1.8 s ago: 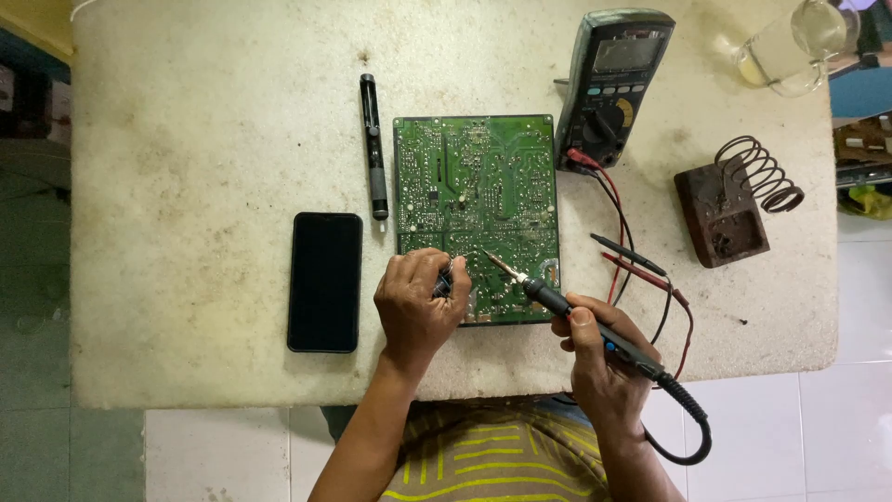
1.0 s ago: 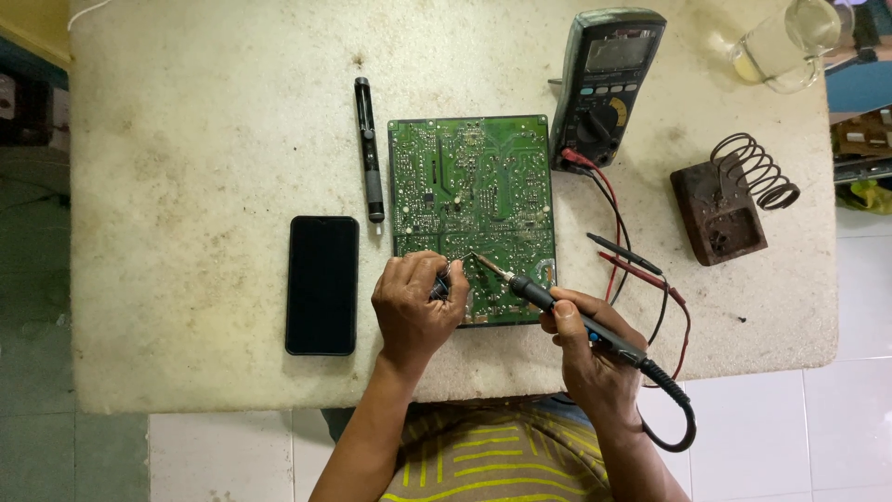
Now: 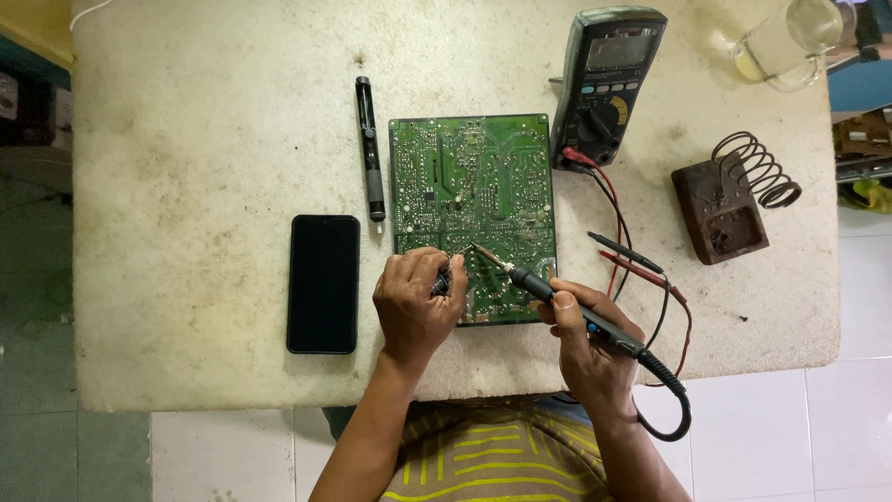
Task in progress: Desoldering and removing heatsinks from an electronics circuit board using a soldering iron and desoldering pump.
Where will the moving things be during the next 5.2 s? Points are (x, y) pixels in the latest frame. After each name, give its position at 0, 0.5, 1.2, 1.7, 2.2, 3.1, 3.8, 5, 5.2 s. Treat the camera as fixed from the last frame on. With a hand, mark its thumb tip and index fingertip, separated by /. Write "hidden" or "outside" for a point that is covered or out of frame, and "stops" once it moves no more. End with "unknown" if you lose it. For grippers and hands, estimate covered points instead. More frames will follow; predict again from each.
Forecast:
black soldering iron: (571, 307) (577, 302) (597, 318) (593, 318) (597, 322) (595, 333) (612, 320) (613, 329) (610, 332)
small yellow and blue solder wire spool: (440, 283) (438, 286) (463, 292) (465, 290) (462, 297) (459, 299) (479, 287) (478, 294) (478, 294)
left hand: (457, 257)/(449, 264) (457, 259)/(451, 268) (483, 272)/(471, 273) (483, 270)/(472, 272) (482, 276)/(471, 280) (482, 276)/(472, 279) (500, 267)/(488, 269) (498, 274)/(489, 277) (498, 274)/(489, 277)
right hand: (561, 297)/(553, 282) (561, 286)/(552, 275) (598, 312)/(586, 298) (595, 314)/(583, 302) (603, 318)/(589, 307) (595, 327)/(583, 314) (614, 315)/(601, 303) (618, 323)/(605, 311) (613, 324)/(601, 313)

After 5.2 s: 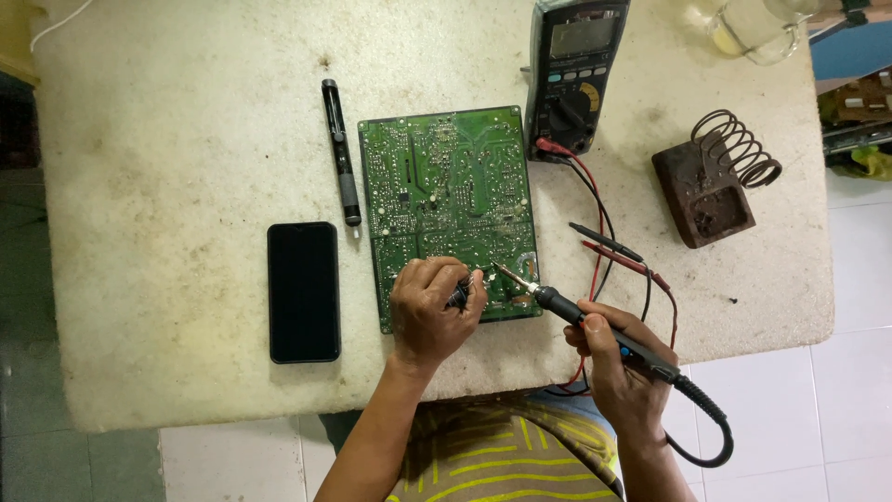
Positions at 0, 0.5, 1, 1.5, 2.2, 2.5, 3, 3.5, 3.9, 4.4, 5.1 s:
black soldering iron: (591, 325) (591, 322) (608, 335) (603, 330) (602, 330) (606, 330) (608, 321) (607, 324) (603, 326) stops
small yellow and blue solder wire spool: (457, 294) (457, 293) (467, 294) (470, 296) (470, 296) (479, 289) (481, 288) (478, 288) (477, 289) (478, 289) (472, 264)
left hand: (476, 272)/(467, 276) (476, 271)/(467, 274) (490, 276)/(476, 275) (491, 276)/(477, 278) (491, 276)/(478, 277) (499, 268)/(487, 269) (500, 267)/(488, 268) (497, 266)/(486, 269) (494, 267)/(483, 270) (495, 267)/(484, 269) (495, 239)/(482, 238)
right hand: (593, 317)/(582, 306) (594, 316)/(581, 305) (618, 329)/(603, 315) (611, 323)/(598, 312) (610, 322)/(598, 313) (613, 323)/(601, 310) (617, 316)/(603, 303) (611, 317)/(602, 305) (607, 321)/(599, 308) (596, 321)/(589, 309) (600, 320)/(592, 307)

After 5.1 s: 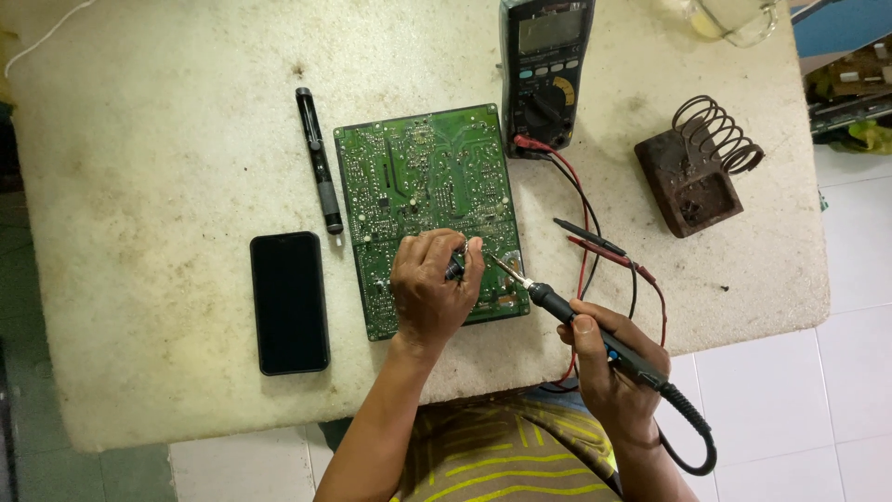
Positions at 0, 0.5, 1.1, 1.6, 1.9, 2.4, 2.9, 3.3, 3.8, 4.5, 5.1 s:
black soldering iron: (581, 326) (597, 312) (583, 312) (582, 311) (587, 314) (574, 314) (582, 315) (825, 289) (799, 223) (755, 194) (755, 194)
small yellow and blue solder wire spool: (454, 268) (466, 268) (467, 268) (467, 268) (460, 269) (461, 270) (460, 274) (478, 316) (497, 365) stops
left hand: (475, 242)/(463, 241) (489, 249)/(474, 248) (488, 249)/(475, 250) (490, 249)/(475, 250) (481, 248)/(469, 249) (480, 249)/(469, 251) (481, 252)/(470, 252) (531, 364)/(511, 357) (527, 362)/(503, 344) unknown
right hand: (583, 318)/(575, 306) (604, 305)/(596, 289) (584, 307)/(580, 292) (584, 307)/(579, 292) (591, 309)/(584, 296) (576, 305)/(570, 292) (585, 308)/(578, 296) (835, 287)/(817, 273) (807, 207)/(792, 200) unknown

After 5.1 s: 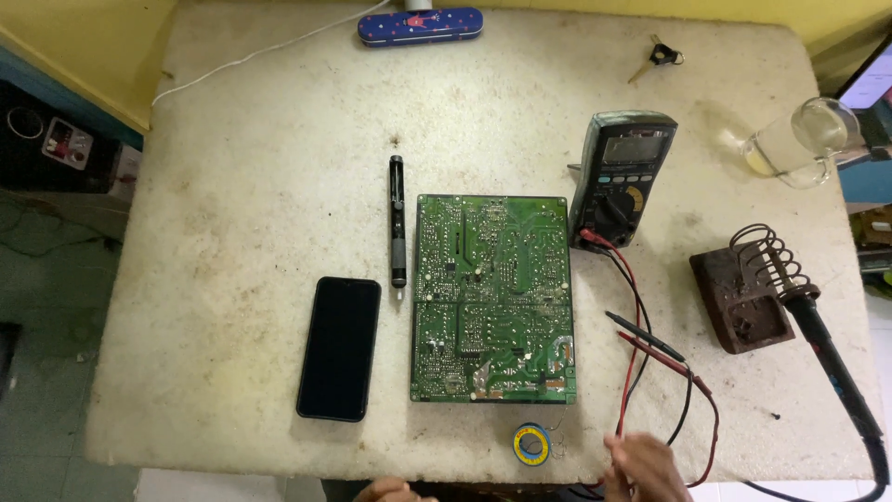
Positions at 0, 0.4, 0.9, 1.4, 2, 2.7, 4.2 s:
left hand: outside/(420, 482) (460, 377)/(428, 332) (463, 376)/(435, 330) (461, 373)/(442, 332) (461, 373)/(447, 334) (463, 374)/(431, 329) (463, 373)/(441, 328)
right hand: (615, 460)/(616, 445) (572, 348)/(574, 319) (561, 342)/(566, 316) stops

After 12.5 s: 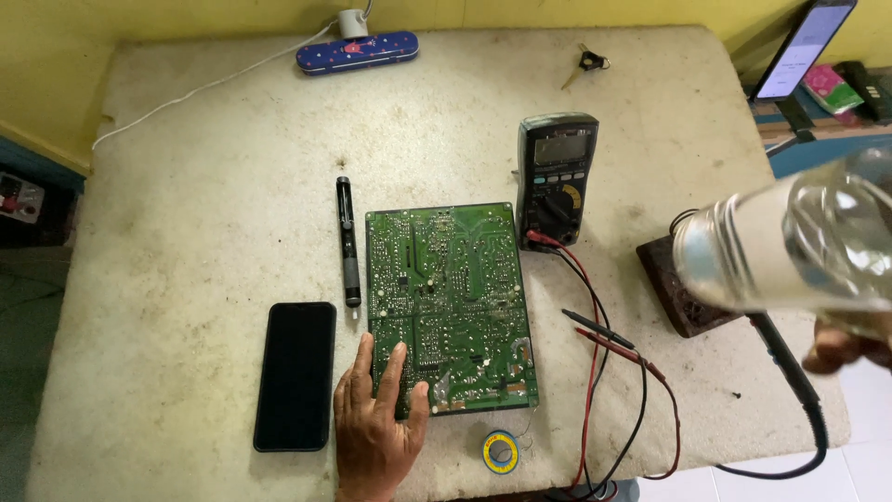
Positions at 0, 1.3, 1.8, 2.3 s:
clear glass mug: (801, 244) (717, 143) stops

